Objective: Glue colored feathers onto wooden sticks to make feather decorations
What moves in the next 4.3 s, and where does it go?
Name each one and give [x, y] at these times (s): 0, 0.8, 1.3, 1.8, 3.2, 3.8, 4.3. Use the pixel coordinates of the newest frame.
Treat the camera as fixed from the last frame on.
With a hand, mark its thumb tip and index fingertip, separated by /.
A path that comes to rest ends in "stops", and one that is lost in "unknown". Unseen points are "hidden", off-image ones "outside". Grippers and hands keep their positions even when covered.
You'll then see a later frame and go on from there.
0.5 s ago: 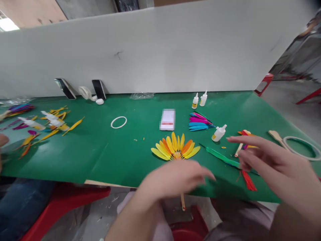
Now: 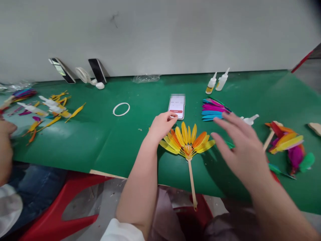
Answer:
yellow and orange feather fan with wooden handle: [188, 149] [188, 149] [191, 152] stops
long green feather: [230, 145] [230, 145] [230, 145] [230, 145] [230, 145] [238, 149] [246, 153]
left hand: [178, 119]/[179, 118] [180, 130]/[183, 122] [182, 134]/[186, 127] [184, 133]/[188, 125] [186, 132]/[190, 124] [186, 131]/[190, 124] [183, 122]/[186, 115]
right hand: [213, 137]/[216, 120] [189, 169]/[188, 165] [193, 172]/[191, 165] [192, 166]/[192, 155] [202, 166]/[199, 168] [216, 153]/[216, 148] [226, 146]/[227, 145]

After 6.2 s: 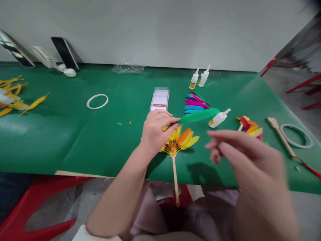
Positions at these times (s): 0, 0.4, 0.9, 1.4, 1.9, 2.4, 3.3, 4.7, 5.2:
long green feather: [196, 117] [205, 131] [188, 140] [184, 138] [184, 139] [183, 140] [183, 139] [185, 138] [196, 140]
left hand: [179, 123]/[179, 121] [177, 128]/[177, 123] [170, 125]/[169, 117] [167, 128]/[169, 120] [167, 129]/[169, 120] [167, 129]/[169, 120] [167, 129]/[169, 120] [175, 128]/[175, 115] [165, 127]/[167, 121]

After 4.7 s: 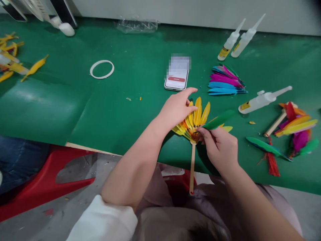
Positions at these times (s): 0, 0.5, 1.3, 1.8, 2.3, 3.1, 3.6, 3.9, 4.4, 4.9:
long green feather: [217, 122] [234, 127] [213, 122] [213, 125] [213, 125] [218, 123] [218, 123] [215, 124] [219, 124] [219, 125]
left hand: [196, 109]/[198, 91] [185, 106]/[187, 99] [188, 109]/[193, 96] [187, 111]/[191, 98] [186, 110]/[190, 99] [191, 106]/[189, 96] [189, 108]/[190, 97] [189, 107]/[191, 98] [190, 109]/[196, 95] [190, 110]/[197, 95]
right hand: [202, 130]/[202, 139] [214, 133]/[210, 133] [200, 132]/[199, 141] [199, 134]/[197, 140] [199, 135]/[197, 141] [201, 132]/[200, 140] [201, 132]/[200, 142] [199, 133]/[199, 142] [201, 133]/[205, 146] [201, 134]/[202, 145]

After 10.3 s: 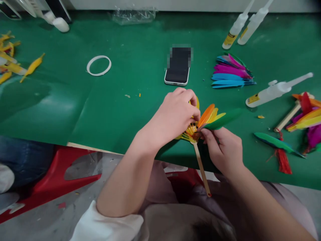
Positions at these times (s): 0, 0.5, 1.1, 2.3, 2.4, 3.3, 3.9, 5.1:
long green feather: [221, 121] [221, 121] [228, 123] [251, 106] [255, 98] [248, 102] [244, 104] [228, 104]
left hand: [194, 115]/[196, 120] [188, 121]/[194, 129] [188, 106]/[196, 108] [201, 103]/[209, 92] [202, 102]/[209, 90] [212, 96]/[209, 90] [205, 105]/[211, 95] [206, 102]/[210, 97]
right hand: [203, 131]/[201, 137] [203, 131]/[201, 138] [208, 130]/[205, 137] [237, 118]/[232, 130] [241, 111]/[235, 123] unknown

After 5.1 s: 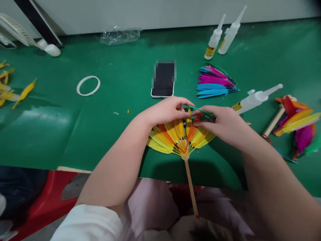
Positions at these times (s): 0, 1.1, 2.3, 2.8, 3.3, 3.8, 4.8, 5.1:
long green feather: [211, 116] [205, 113] [210, 112] [221, 112] [210, 166] [194, 170] stops
left hand: [190, 115]/[195, 108] [187, 115]/[195, 100] [185, 114]/[189, 99] [184, 115]/[190, 100] [186, 114]/[191, 101] [184, 103]/[187, 94] [193, 114]/[196, 101] [197, 120]/[200, 102]
right hand: [197, 122]/[193, 118] [192, 123]/[193, 118] [194, 117]/[194, 114] [205, 111]/[202, 116] [209, 155]/[194, 148] [196, 162]/[185, 150] stops

